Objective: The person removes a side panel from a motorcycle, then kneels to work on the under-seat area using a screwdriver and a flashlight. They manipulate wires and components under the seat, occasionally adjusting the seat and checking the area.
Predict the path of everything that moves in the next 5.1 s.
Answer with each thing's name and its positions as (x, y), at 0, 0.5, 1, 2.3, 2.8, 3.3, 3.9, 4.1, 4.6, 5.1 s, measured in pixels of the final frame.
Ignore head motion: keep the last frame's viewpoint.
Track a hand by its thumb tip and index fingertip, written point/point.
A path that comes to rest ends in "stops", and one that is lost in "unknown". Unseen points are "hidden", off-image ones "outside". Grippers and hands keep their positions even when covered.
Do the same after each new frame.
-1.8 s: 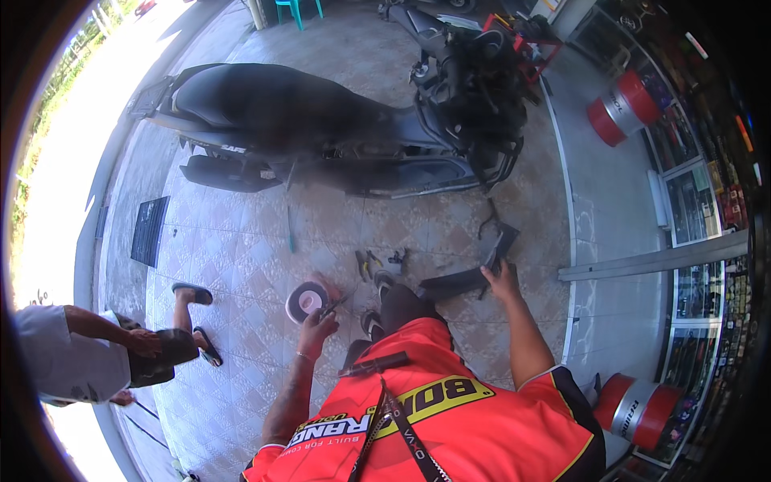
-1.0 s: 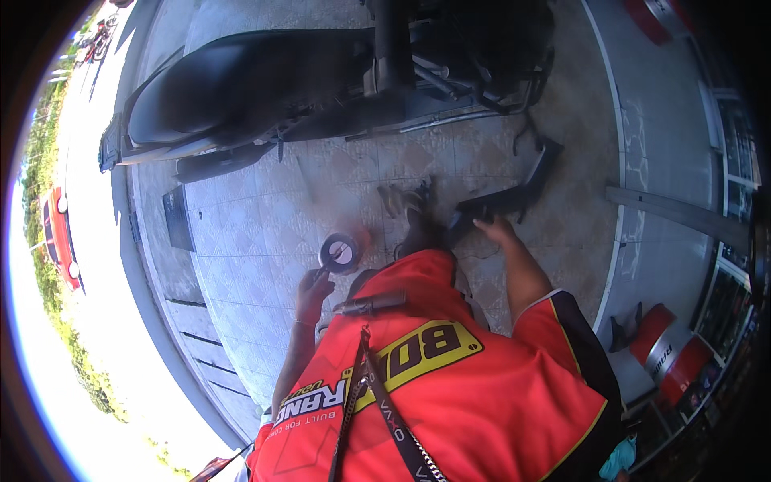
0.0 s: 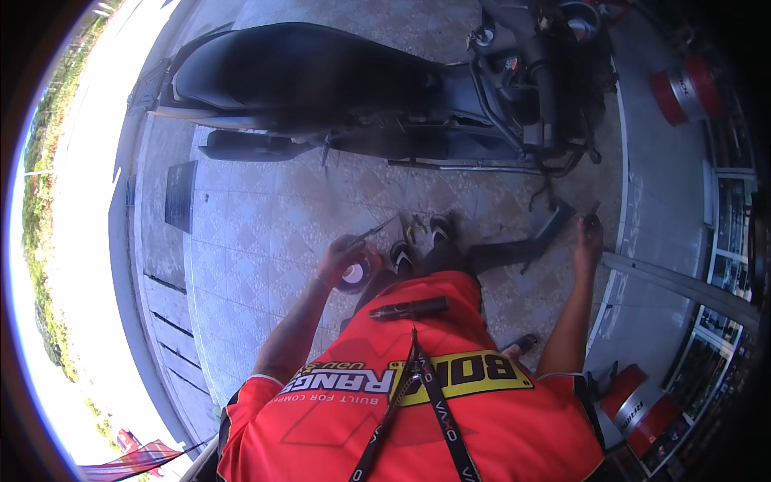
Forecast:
screwdriver-style test light with wire: (364, 237) (364, 240) (378, 227) (388, 224) (396, 224) (397, 217) (419, 197) (420, 198) (425, 194) (427, 193)
small black hand tool: (592, 217) (617, 162) (616, 121) (602, 108) (606, 107) (600, 107) hidden hidden hidden hidden
left hand: (360, 243)/(361, 242) (360, 247)/(361, 250) (375, 238)/(377, 239) (390, 229)/(389, 232) (394, 232)/(394, 235) (392, 225)/(392, 227) (416, 205)/(413, 206) (418, 205)/(415, 207) (425, 201)/(421, 205) (425, 200)/(420, 202)
right hand: (581, 218)/(589, 214) (610, 165)/(619, 158) (611, 122)/(612, 114) (597, 106)/(597, 99) (600, 106)/(600, 97) (596, 108)/(598, 99) (598, 102)/(601, 96) (600, 103)/(603, 94) stops

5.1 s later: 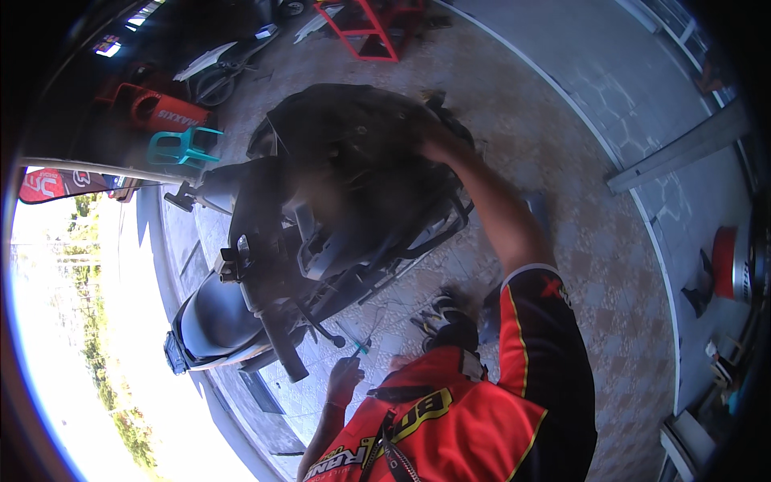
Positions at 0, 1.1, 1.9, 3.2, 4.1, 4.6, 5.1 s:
screwdriver-style test light with wire: (355, 354) (376, 346) (492, 375) (655, 155) (548, 52) (512, 88) (518, 109)
left hand: (355, 362)/(356, 363) (372, 354)/(373, 352) (495, 381)/(492, 379) (645, 162)/(630, 145) (550, 50)/(544, 53) (514, 74)/(512, 78) (510, 94)/(510, 101)
right hand: (404, 139)/(401, 121) (521, 418)/(526, 417) (511, 370)/(505, 362) (668, 161)/(663, 157) (550, 32)/(546, 31) (501, 47)/(491, 48) (411, 134)/(377, 125)

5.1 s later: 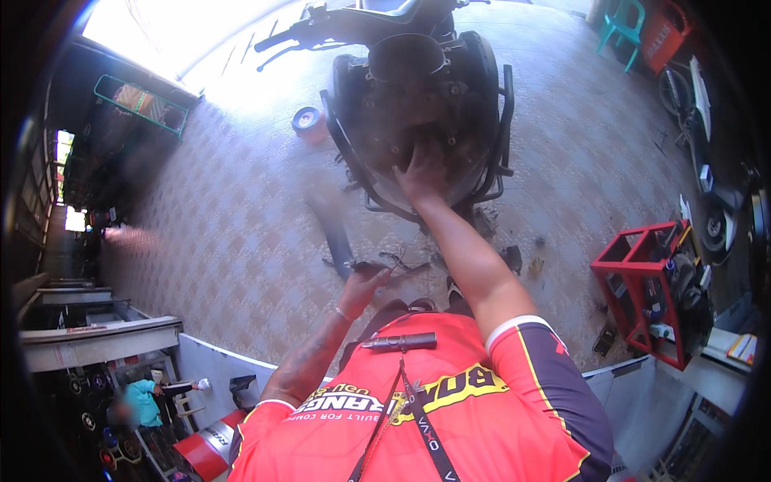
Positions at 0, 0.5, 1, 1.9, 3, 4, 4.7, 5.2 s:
screwdriver-style test light with wire: (371, 268) (365, 288) (368, 296) (381, 287) (380, 294) (377, 292) (385, 293) (399, 280)
small black hand tool: hidden hidden hidden (464, 211) (470, 158) (467, 153) stops
left hand: (387, 272)/(388, 272) (378, 287)/(381, 287) (379, 294)/(381, 293) (394, 289)/(394, 287) (391, 294)/(392, 294) (389, 292)/(390, 293) (397, 294)/(400, 295) (408, 288)/(410, 284)
right hand: (398, 164)/(420, 140) (396, 152)/(409, 140) (415, 181)/(423, 162) (453, 220)/(464, 201) (456, 157)/(461, 156) (456, 156)/(469, 145) (409, 297)/(406, 293) (426, 290)/(418, 290)

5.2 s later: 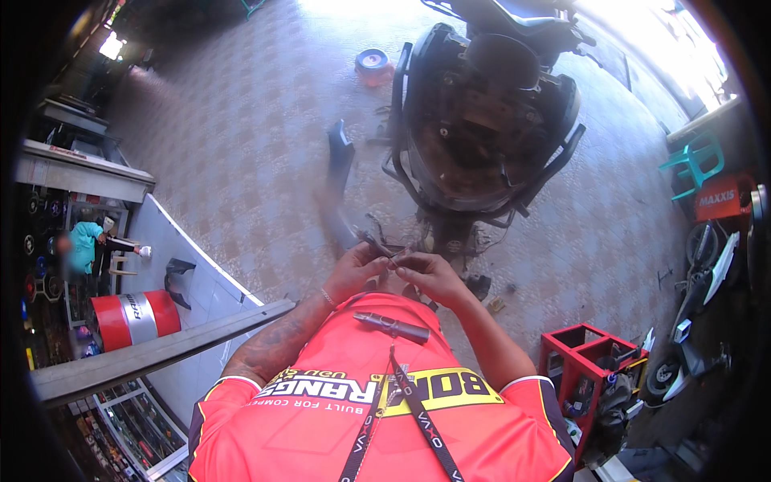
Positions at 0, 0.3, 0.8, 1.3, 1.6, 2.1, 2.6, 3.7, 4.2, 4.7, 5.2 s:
screwdriver-style test light with wire: (381, 249) (403, 238) (471, 268) (496, 334) (514, 364) (603, 377) (669, 323) (633, 141) (610, 127) (600, 113) (596, 115)
left hand: (384, 261)/(388, 259) (391, 256)/(395, 248) (420, 264)/(423, 241) (417, 268)/(423, 243) (415, 265)/(423, 238) (449, 266)/(442, 235) (506, 258)/(494, 222) (551, 150)/(533, 121) (544, 143)/(528, 117) (539, 140)/(527, 117) (530, 139)/(524, 115)
right hand: (401, 272)/(393, 269) (410, 277)/(402, 269) (459, 283)/(478, 253) (483, 332)/(486, 328) (503, 358)/(506, 358) (604, 381)/(605, 375) (667, 320)/(668, 313) (624, 148)/(623, 147) (606, 136)/(604, 136) (595, 121)/(594, 119) (593, 124)/(592, 124)

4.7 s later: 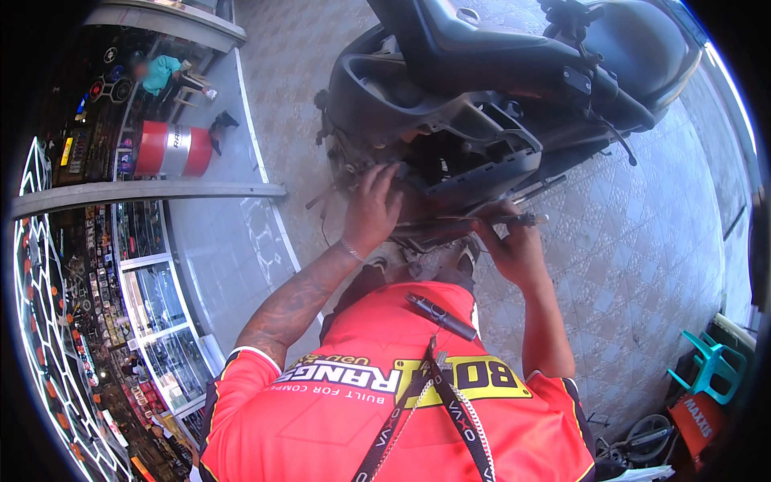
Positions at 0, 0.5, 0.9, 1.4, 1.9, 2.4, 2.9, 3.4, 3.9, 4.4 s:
screwdriver-style test light with wire: (506, 219) (499, 218) (478, 227) (482, 215) (432, 239) (367, 268) (302, 260) (253, 259) (220, 247) (188, 179)
small black hand tool: (345, 208) (345, 208) (345, 208) (345, 208) (345, 208) (345, 208) (345, 208) (247, 219) (191, 227) (178, 154)
left hand: (399, 196)/(396, 165) (395, 188)/(400, 160) (394, 181)/(401, 158) (394, 181)/(401, 159) (400, 198)/(389, 156) (349, 247)/(364, 222) (301, 244)/(315, 242) (252, 247)/(258, 250) (216, 228)/(221, 226) (182, 168)/(189, 163)
right hand: (480, 223)/(484, 220) (473, 224)/(476, 222) (457, 240)/(461, 236) (460, 234)/(459, 233) (404, 255)/(402, 249) (351, 267)/(330, 243) (320, 227)/(333, 204) (309, 202)/(313, 207) (197, 240)/(197, 232) (173, 167)/(177, 164)

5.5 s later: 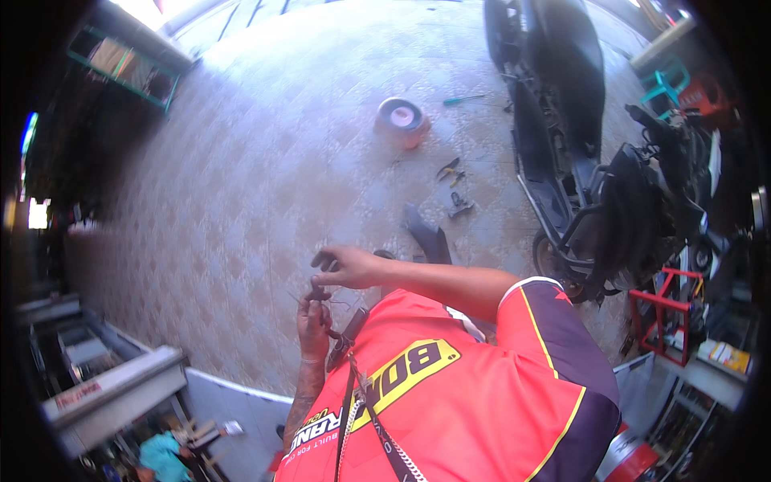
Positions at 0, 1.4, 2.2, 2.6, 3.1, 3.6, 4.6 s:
screwdriver-style test light with wire: (318, 321) (400, 30) (469, 7) (472, 7) (468, 5) (472, 6) (501, 8)
small black hand tool: (318, 289) (414, 28) (486, 12) (489, 13) (486, 12) (491, 15) hidden
motorcycle key with ring: hidden (624, 172) (636, 160) (635, 171) (639, 166) (637, 175) (611, 211)
left hand: (315, 303)/(320, 293) (410, 22)/(413, 31) (482, 7)/(483, 13) (486, 8)/(485, 15) (482, 8)/(481, 13) (489, 11)/(487, 16) (513, 15)/(512, 21)
right hand: (318, 280)/(321, 264) (644, 177)/(632, 173) (645, 166)/(633, 158) (640, 182)/(637, 171) (641, 179)/(645, 166) (642, 180)/(643, 170) (626, 218)/(622, 222)

